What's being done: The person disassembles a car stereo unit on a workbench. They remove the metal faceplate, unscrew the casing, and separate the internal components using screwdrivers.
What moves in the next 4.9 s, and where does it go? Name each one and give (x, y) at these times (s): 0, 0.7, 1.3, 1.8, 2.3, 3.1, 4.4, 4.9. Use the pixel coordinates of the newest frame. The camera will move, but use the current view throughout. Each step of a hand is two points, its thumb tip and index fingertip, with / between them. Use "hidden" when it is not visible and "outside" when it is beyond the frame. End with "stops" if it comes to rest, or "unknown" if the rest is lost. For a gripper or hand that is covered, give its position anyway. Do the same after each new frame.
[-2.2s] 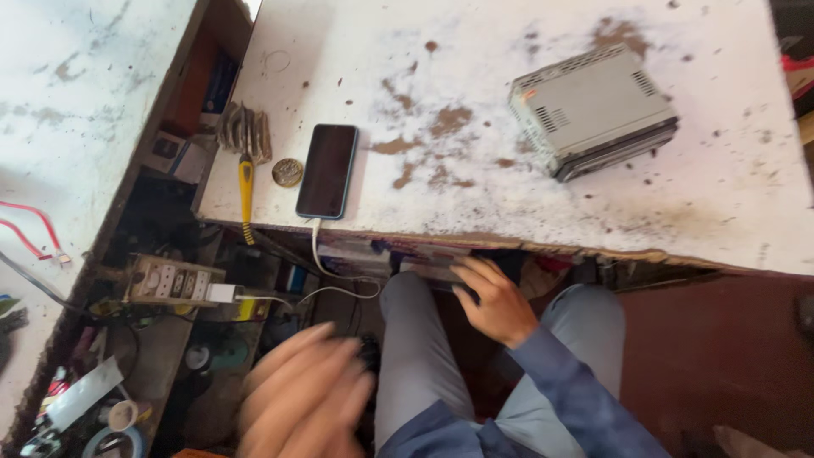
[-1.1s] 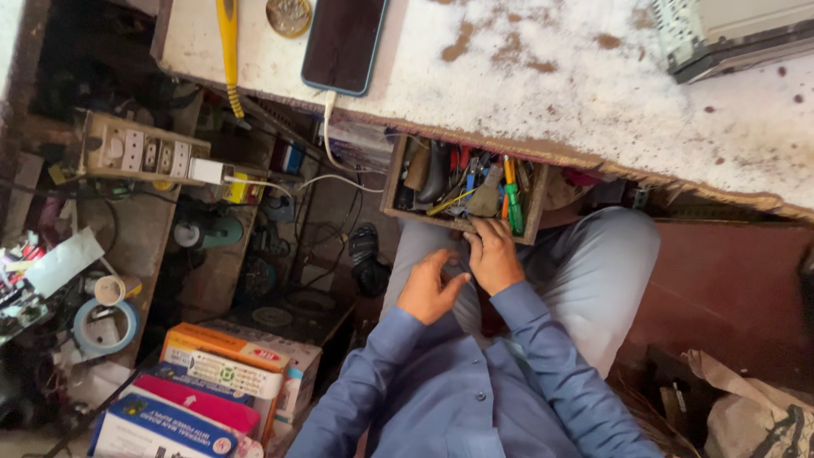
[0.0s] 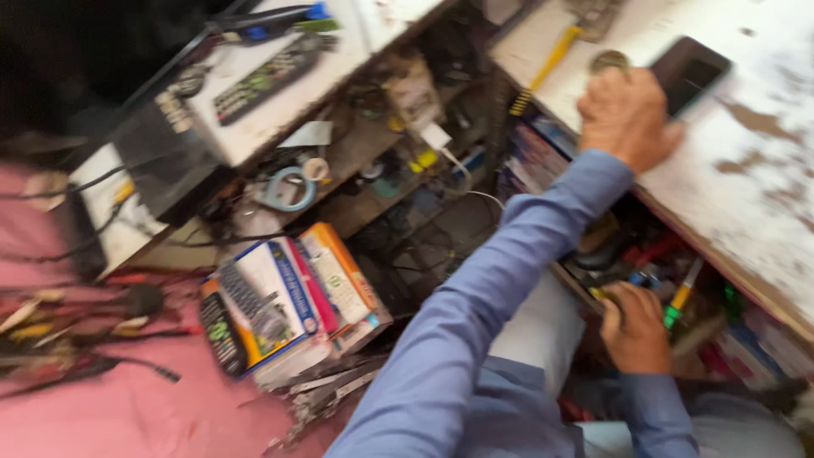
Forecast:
black smartphone: (674, 84) (390, 148) hidden hidden hidden (376, 120) stops
small yellow screwdriver: (600, 295) (686, 344) outside outside outside outside outside outside
white charging cable: (481, 195) (477, 256) (445, 177) (469, 200) (467, 205) (462, 216) stops
left hand: (683, 126)/(637, 85) (411, 154)/(389, 155) (525, 138)/(468, 134) (399, 119)/(356, 137) (416, 130)/(386, 131) (599, 316)/(599, 323) outside (730, 236)/(729, 218)
right hand: (609, 302)/(610, 289) (675, 347)/(693, 345) outside (556, 247)/(563, 242) (790, 364)/(806, 361) outside outside outside

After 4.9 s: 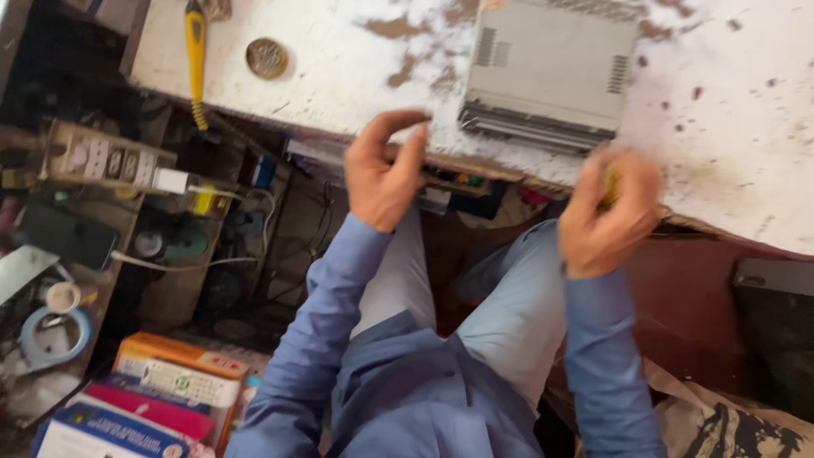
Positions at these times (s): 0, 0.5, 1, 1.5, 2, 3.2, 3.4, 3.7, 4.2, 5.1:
wooden tool drawer: (448, 179) (406, 160) (417, 163) hidden hidden hidden hidden hidden hidden hidden
gray car stereo unit: (549, 71) (549, 71) (549, 71) (556, 67) (545, 92) (550, 86) stops
vented metal stereo cover: (552, 59) (552, 59) (552, 59) (561, 57) (550, 79) (554, 70) stops
green-handled screwdriver: hidden hidden hidden (722, 187) outside outside outside outside outside outside
left hand: (419, 140)/(413, 123) (397, 255)/(395, 247) (423, 229)/(422, 222) (529, 63)/outside (541, 81)/outside (548, 88)/outside (551, 87)/outside (549, 89)/outside (548, 80)/outside outside
right hand: (580, 170)/(584, 172) (428, 155)/(436, 146) (470, 171)/(491, 161) (759, 191)/(778, 177) outside outside outside outside outside outside

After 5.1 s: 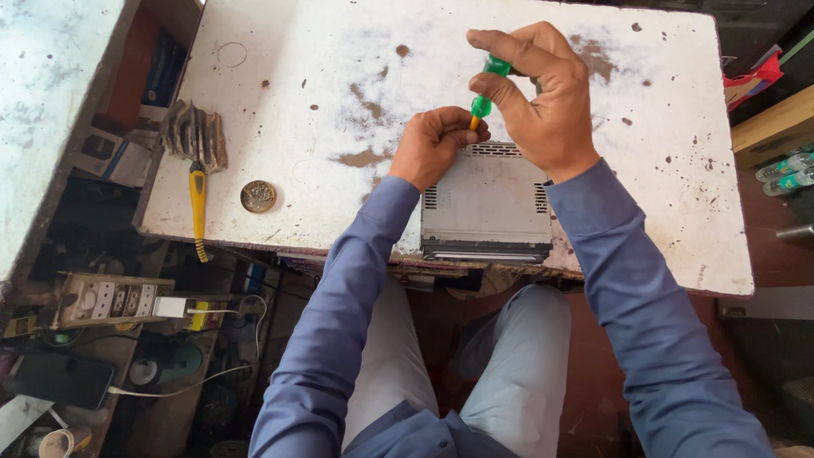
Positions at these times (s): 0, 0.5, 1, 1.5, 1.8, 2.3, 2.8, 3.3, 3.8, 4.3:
left hand: (471, 134)/(480, 128) (479, 133)/(470, 129) (477, 138)/(454, 128) (436, 158)/(442, 142) (453, 153)/(457, 145) (459, 152)/(455, 145) stops
right hand: (469, 81)/(473, 34) (494, 71)/(504, 8) (462, 125)/(470, 85) (476, 119)/(480, 89) (464, 117)/(470, 89) (463, 119)/(467, 98) (458, 122)/(470, 116) (465, 120)/(476, 109) (457, 120)/(468, 110) (462, 122)/(465, 108)

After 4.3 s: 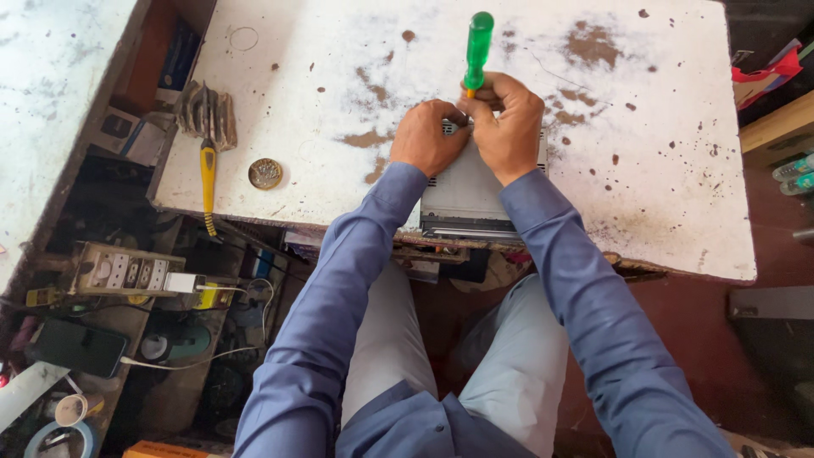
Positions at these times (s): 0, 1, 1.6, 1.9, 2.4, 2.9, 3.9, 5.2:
vented metal stereo cover: (478, 173) (478, 173) (478, 173) (478, 173) (478, 173) (492, 167) (496, 165) (496, 175)
green-handled screwdriver: (476, 64) (680, 52) (725, 123) (717, 133) (648, 149) (657, 150) stops
left hand: (468, 129)/(461, 124) (467, 124)/(469, 114) (471, 122)/(467, 119) (455, 113)/(447, 108) (352, 133)/(344, 126) (429, 146)/(427, 136) (412, 147)/(418, 144) (465, 166)/(436, 132)
right hand: (465, 100)/(468, 86) (616, 84)/(619, 71) (667, 144)/(673, 137) (661, 155)/(667, 148) (645, 177)/(656, 173) (552, 146)/(556, 132) (538, 222)/(539, 230) (438, 321)/(415, 306)

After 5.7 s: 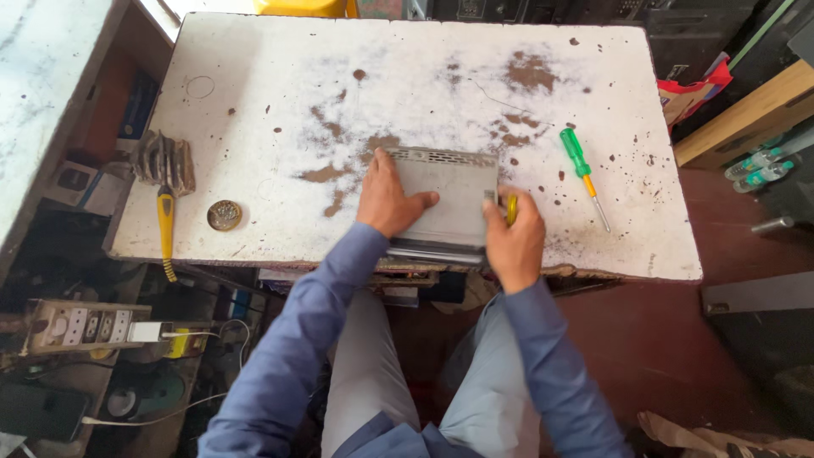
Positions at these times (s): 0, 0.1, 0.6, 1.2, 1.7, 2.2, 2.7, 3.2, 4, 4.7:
gray car stereo unit: (439, 206) (439, 208) (448, 187) (431, 184) (428, 184) (434, 181) stops
vented metal stereo cover: (440, 198) (444, 202) (455, 193) (437, 181) stops
small yellow screwdriver: (511, 207) (510, 238) (540, 272) (506, 217) (500, 214) (512, 239) (501, 228) (510, 248) (490, 245) (466, 248)
left hand: (435, 196)/(374, 147) (432, 199)/(402, 136) (458, 179)/(471, 128) (453, 271)/(378, 200) (473, 253)/(393, 191) (461, 248)/(389, 181) (442, 252)/(395, 164) (438, 248)/(379, 166) stops
right hand: (488, 198)/(500, 188) (484, 236)/(498, 224) (545, 256)/(523, 262) (493, 218)/(492, 214) (489, 211)/(483, 212) (509, 241)/(509, 231) (493, 229)/(491, 226) (507, 244)/(504, 237) (480, 246)/(481, 239) (469, 256)/(469, 244)

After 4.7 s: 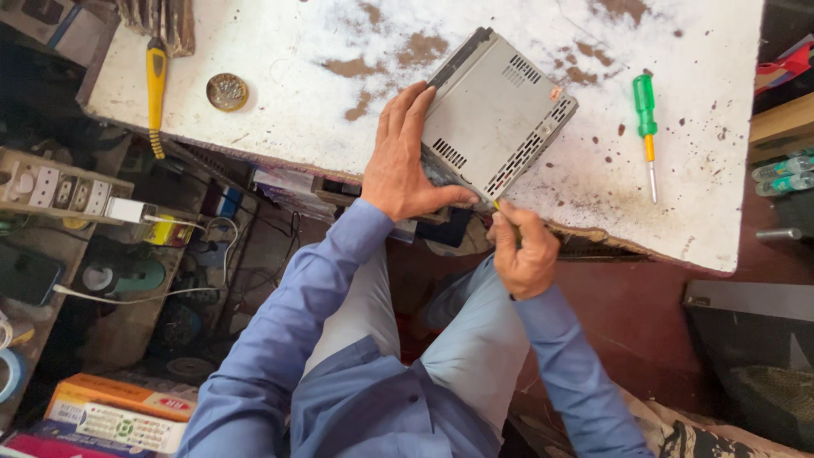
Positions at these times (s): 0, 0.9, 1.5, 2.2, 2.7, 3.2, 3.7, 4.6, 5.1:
gray car stereo unit: (493, 120) (498, 127) (495, 130) (490, 126) (488, 132) (476, 133) (476, 135) (490, 165) (475, 128)
vented metal stereo cover: (500, 117) (514, 126) (510, 129) (506, 123) (509, 129) (490, 145) (490, 148) (538, 93) (466, 32)
small yellow screwdriver: (502, 207) (595, 167) (582, 128) (573, 125) (580, 147) (571, 152) (558, 159) (567, 159) (579, 192)
left hand: (475, 201)/(426, 88) (492, 206)/(482, 131) (487, 218)/(463, 104) (487, 214)/(468, 107) (536, 180)/(490, 59) (541, 168)/(548, 91) (544, 161)/(549, 100) (572, 121)/(572, 72) (498, 10)/outside
right hand: (503, 217)/(507, 203) (598, 163)/(599, 153) (594, 126)/(592, 124) (586, 127)/(589, 134) (581, 152)/(583, 146) (581, 154)/(576, 153) (560, 168)/(564, 157) (566, 167)/(569, 165) (581, 198)/(583, 193)

